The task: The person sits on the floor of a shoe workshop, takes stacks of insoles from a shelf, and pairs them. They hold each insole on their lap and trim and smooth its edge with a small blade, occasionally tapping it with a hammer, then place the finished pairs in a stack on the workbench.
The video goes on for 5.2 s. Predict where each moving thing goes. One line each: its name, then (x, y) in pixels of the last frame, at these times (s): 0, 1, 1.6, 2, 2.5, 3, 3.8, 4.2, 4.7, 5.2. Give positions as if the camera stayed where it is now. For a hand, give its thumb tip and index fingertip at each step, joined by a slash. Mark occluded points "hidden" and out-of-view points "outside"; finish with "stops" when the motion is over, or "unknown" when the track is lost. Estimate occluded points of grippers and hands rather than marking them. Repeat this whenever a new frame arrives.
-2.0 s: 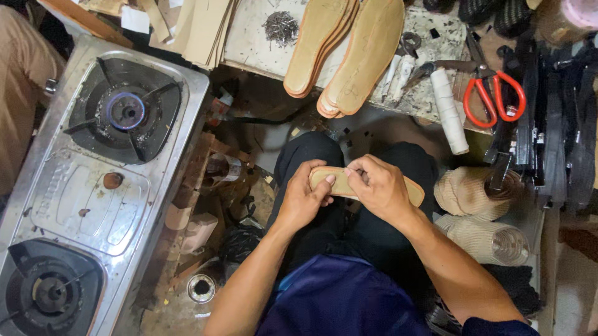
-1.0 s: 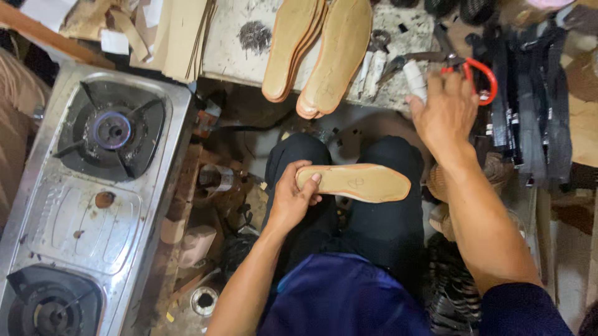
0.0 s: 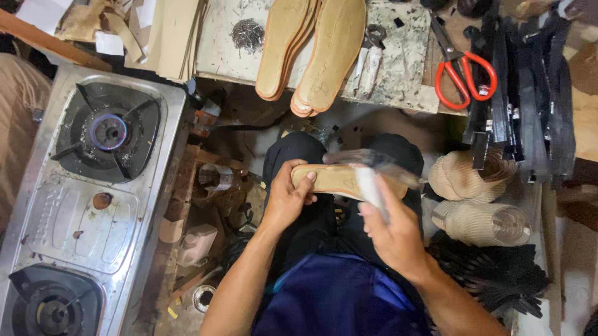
hammer with white-wrapped handle: (371, 189) (397, 262) (397, 262) (397, 262) (397, 262) (397, 262) (397, 262) (397, 262) (397, 262) (404, 263)
wooden shoe last with insole attached: (348, 181) (363, 214) (348, 228) (346, 222) (324, 202) (321, 197) (346, 216) (357, 224) (353, 221) (354, 220)
left hand: (312, 174)/(308, 165) (308, 213)/(308, 198) (342, 225)/(347, 195) (344, 210)/(347, 197) (315, 172)/(321, 169) (313, 167)/(320, 162) (355, 185)/(356, 180) (375, 198)/(375, 190) (367, 203)/(372, 194) (365, 201)/(369, 197)
right hand: (370, 210)/(377, 181) (406, 230)/(413, 208) (363, 225)/(369, 196) (357, 212)/(359, 189) (280, 51)/(278, 39) (247, 9)/(237, 4) (402, 182)/(399, 170) (387, 204)/(384, 198) (373, 201)/(376, 195) (387, 276)/(393, 238)

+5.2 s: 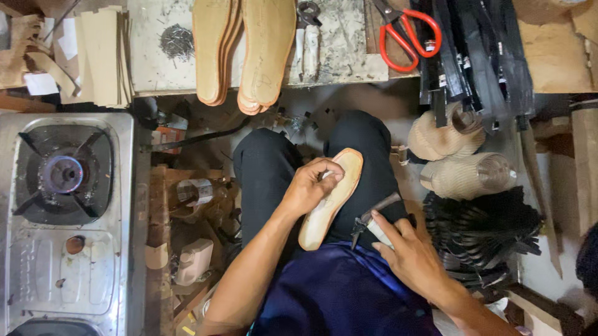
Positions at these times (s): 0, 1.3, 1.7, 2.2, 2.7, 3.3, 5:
hammer with white-wrapped handle: (383, 233) (384, 210) (396, 215) (373, 199) (387, 223) stops
wooden shoe last with insole attached: (331, 201) (330, 199) (329, 199) (328, 200) (334, 172) outside hidden
left hand: (338, 179)/(340, 175) (339, 177)/(334, 154) (339, 177)/(333, 153) (336, 179)/(330, 153) (319, 143)/(312, 121) outside (279, 199)/(289, 178)
right hand: (375, 248)/(374, 209) (371, 216)/(373, 209) (375, 217)/(376, 207) (369, 215)/(371, 188) (348, 249)/(366, 213) outside outside

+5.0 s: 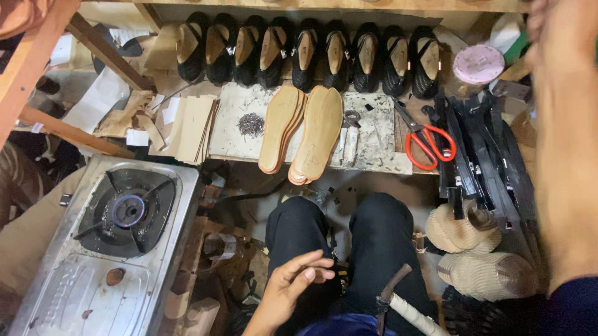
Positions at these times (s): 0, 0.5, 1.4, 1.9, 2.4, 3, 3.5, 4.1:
wooden shoe last: hidden (311, 223) (342, 242) (339, 238) (336, 233) (332, 241) (329, 256) (351, 243)
tan insole: (318, 133) (318, 133) (365, 215) (344, 235) (342, 230) (334, 250) (325, 264) (351, 241)
left hand: (312, 270)/(322, 252) (327, 253)/(309, 208) (314, 257)/(317, 222) (303, 256)/(298, 220) (302, 250)/(299, 212) (302, 248)/(297, 234) (281, 268)/(278, 251) (317, 237)/(311, 227)
right hand: outside (379, 197)/(381, 181) (356, 235)/(355, 197) (324, 254)/(323, 235) (319, 248)/(317, 229) (357, 251)/(365, 220) (374, 268)/(373, 245) (385, 217)/(388, 199)

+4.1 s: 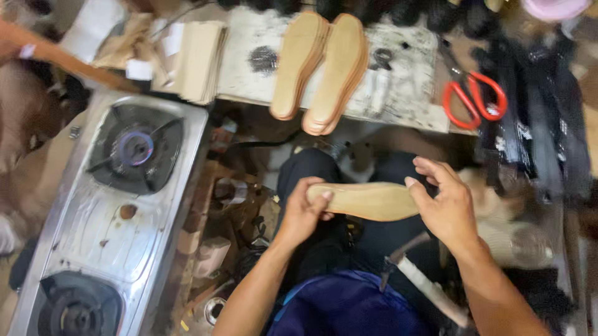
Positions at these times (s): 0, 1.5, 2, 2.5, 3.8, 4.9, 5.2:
hammer with white-wrapped handle: (419, 278) (419, 278) (419, 278) (419, 278) (408, 234) (431, 281) (370, 227)
wooden shoe last: (364, 203) (347, 194) (358, 194) (360, 194) (363, 201) stops
tan insole: (364, 201) (347, 191) (358, 191) (360, 191) (363, 198) stops
right hand: (408, 181)/(414, 160) (342, 167)/(344, 165) (343, 181)/(345, 180) (339, 183)/(342, 182) (386, 238)/(378, 231) (414, 286)/(412, 275) (363, 240)/(366, 220)

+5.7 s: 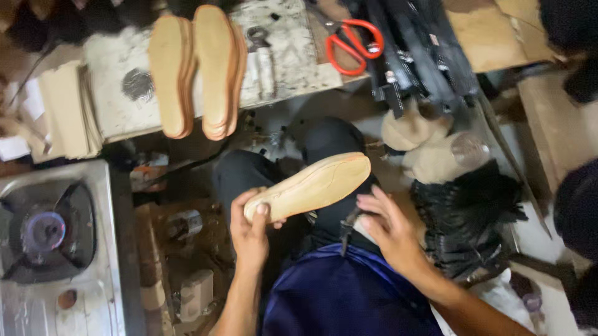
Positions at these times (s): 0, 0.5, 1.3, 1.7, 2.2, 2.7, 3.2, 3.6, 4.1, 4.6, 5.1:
hammer with white-wrapped handle: (364, 229) (364, 229) (364, 229) (364, 229) (364, 229) (364, 229) (364, 229) (364, 229) (364, 229) (379, 219) (375, 218)
wooden shoe last: (308, 189) (309, 219) (281, 203) (276, 196) (270, 192) (276, 194) (313, 200) stops
tan insole: (309, 189) (309, 222) (280, 206) (274, 197) (268, 194) (274, 196) (311, 201) stops
left hand: (264, 205)/(258, 194) (297, 224)/(289, 194) (265, 188)/(266, 173) (251, 178)/(255, 164) (247, 172)/(252, 159) (254, 171)/(258, 160) (314, 169)/(310, 157) (319, 179)/(315, 164) (317, 179)/(317, 174) (320, 180)/(319, 176) (323, 187)/(312, 167)
right hand: (365, 221)/(370, 192) (318, 214)/(318, 179) (269, 177)/(265, 161) (136, 72)/(130, 65) (114, 46)/(120, 43) (176, 60)/(170, 57) (334, 162)/(331, 154) (328, 172)/(329, 165) (327, 182)/(332, 173) (364, 229)/(367, 206) (352, 217)/(353, 186)

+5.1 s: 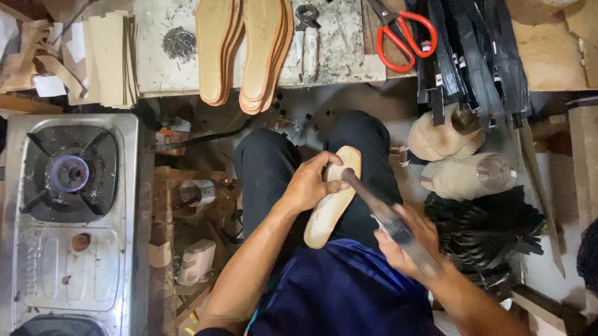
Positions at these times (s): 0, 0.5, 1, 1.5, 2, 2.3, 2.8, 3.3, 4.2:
hammer with white-wrapped handle: (397, 229) (369, 205) (382, 226) stops
wooden shoe last: (333, 198) (332, 199) (338, 170) (411, 67) outside outside outside outside hidden
tan insole: (332, 198) (331, 199) (335, 170) (428, 46) outside outside hidden hidden hidden
wooden shoe last: hidden hidden hidden outside outside outside outside outside (309, 159)
tan insole: (213, 45) (213, 45) (213, 45) (213, 45) (213, 45) (213, 45) (213, 45) (213, 45) (211, 25)
left hand: (346, 187)/(338, 165) (343, 186)/(337, 161) (330, 144)/(321, 130) (283, 153)/(285, 130) (278, 167)/(283, 158) (279, 166)/(284, 159) (277, 168)/(283, 160) (281, 162)/(284, 151) (288, 166)/(300, 132)
right hand: (373, 224)/(381, 193) (376, 224)/(373, 193) (357, 243)/(372, 206) (441, 148)/(485, 105) outside outside outside outside (213, 97)/(198, 66)

